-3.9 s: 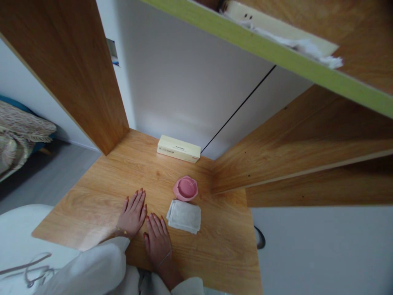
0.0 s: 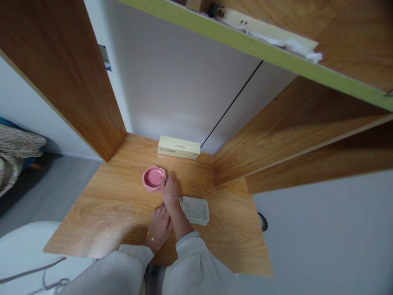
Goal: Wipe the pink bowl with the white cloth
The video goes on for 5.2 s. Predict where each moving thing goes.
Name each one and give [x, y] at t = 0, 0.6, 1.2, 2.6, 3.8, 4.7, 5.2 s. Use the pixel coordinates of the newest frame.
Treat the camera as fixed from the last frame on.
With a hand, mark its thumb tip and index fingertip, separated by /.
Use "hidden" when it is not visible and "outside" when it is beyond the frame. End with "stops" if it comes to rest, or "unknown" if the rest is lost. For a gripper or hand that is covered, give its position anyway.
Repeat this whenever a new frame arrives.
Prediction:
white cloth: [195, 211] [187, 211] [151, 205] [149, 205] [149, 205] [155, 200] [169, 197]
left hand: [171, 218]/[174, 208] [176, 209]/[174, 199] [141, 201]/[136, 193] [175, 231]/[181, 215] [174, 231]/[181, 215] [145, 184]/[142, 177] [148, 180]/[146, 176]

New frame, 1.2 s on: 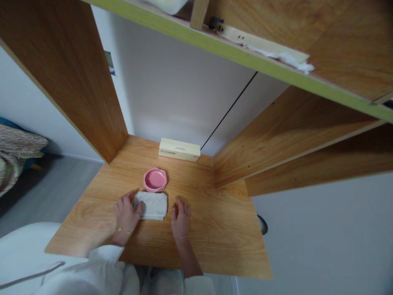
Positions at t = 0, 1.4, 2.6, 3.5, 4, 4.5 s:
pink bowl: [155, 180] [155, 180] [155, 180] [155, 180] [155, 180] [168, 197]
white cloth: [151, 206] [149, 206] [149, 206] [155, 201] [168, 198] [182, 195]
left hand: [141, 202]/[136, 194] [175, 232]/[181, 216] [174, 232]/[181, 216] [145, 185]/[142, 178] [149, 182]/[146, 177] [161, 195]/[163, 185]
right hand: [175, 208]/[175, 199] [185, 214]/[190, 201] [185, 214]/[190, 202] [146, 215]/[146, 206] unknown

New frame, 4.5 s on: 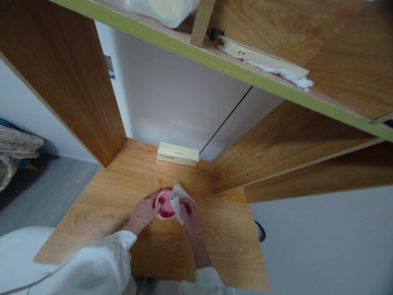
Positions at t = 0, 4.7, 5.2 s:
pink bowl: [165, 204] [169, 207] [171, 213]
white cloth: [180, 202] [178, 222] [180, 220]
left hand: [158, 202]/[161, 191] [170, 217]/[163, 195] [167, 220]/[168, 198]
right hand: [182, 203]/[182, 202] [182, 208]/[187, 195] [182, 209]/[190, 192]

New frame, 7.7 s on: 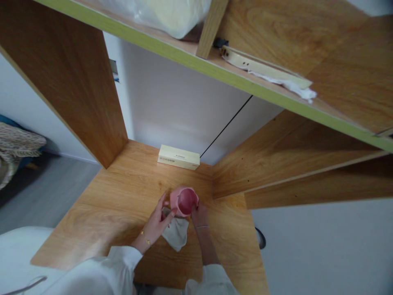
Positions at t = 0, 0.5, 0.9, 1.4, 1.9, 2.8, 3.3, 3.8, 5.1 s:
white cloth: [176, 231] [175, 229] [177, 231] [172, 226] [185, 231] [190, 230] stops
left hand: [172, 211]/[166, 195] [169, 228]/[170, 220] [173, 235]/[172, 232] [166, 216]/[167, 212] [170, 228]/[172, 220] [150, 222]/[156, 205] stops

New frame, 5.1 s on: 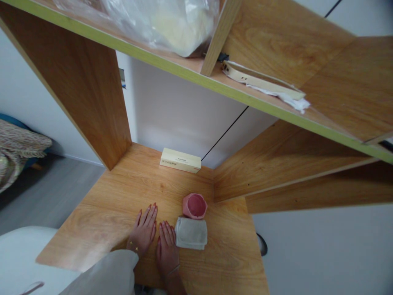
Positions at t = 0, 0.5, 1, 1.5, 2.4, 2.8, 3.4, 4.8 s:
pink bowl: [195, 206] [195, 206] [195, 206] [195, 206] [195, 206] [195, 206] [195, 206] [154, 211]
white cloth: [191, 234] [191, 234] [191, 234] [191, 234] [191, 234] [191, 234] [192, 232] [174, 210]
left hand: [152, 224]/[158, 208] [152, 225]/[158, 208] [152, 224]/[158, 208] [152, 224]/[158, 207] [152, 224]/[158, 208] [152, 224]/[158, 208] [182, 204]/[181, 195] [147, 205]/[151, 196]
right hand: [161, 243]/[159, 226] [161, 243]/[159, 226] [160, 243]/[159, 225] [161, 243]/[159, 226] [160, 243]/[159, 226] [161, 242]/[159, 225] [179, 236]/[185, 228] [176, 204]/[172, 209]

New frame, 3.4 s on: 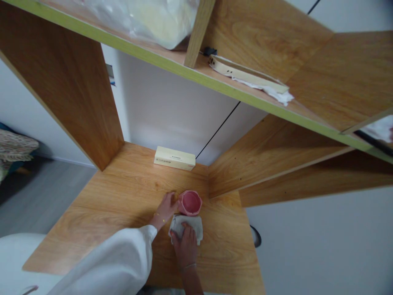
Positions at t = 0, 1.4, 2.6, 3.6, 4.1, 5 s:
pink bowl: [190, 202] [148, 209] [139, 192] [142, 182] stops
white cloth: [187, 229] [168, 207] [170, 214] [173, 212] [160, 213] [131, 217]
left hand: [177, 201]/[176, 193] [141, 204]/[145, 195] [128, 191]/[130, 186] [133, 183]/[131, 178] [133, 184]/[132, 179] [119, 194]/[122, 186]
right hand: [174, 233]/[180, 225] [171, 201]/[167, 206] [173, 209]/[174, 207] [181, 207]/[180, 205] unknown

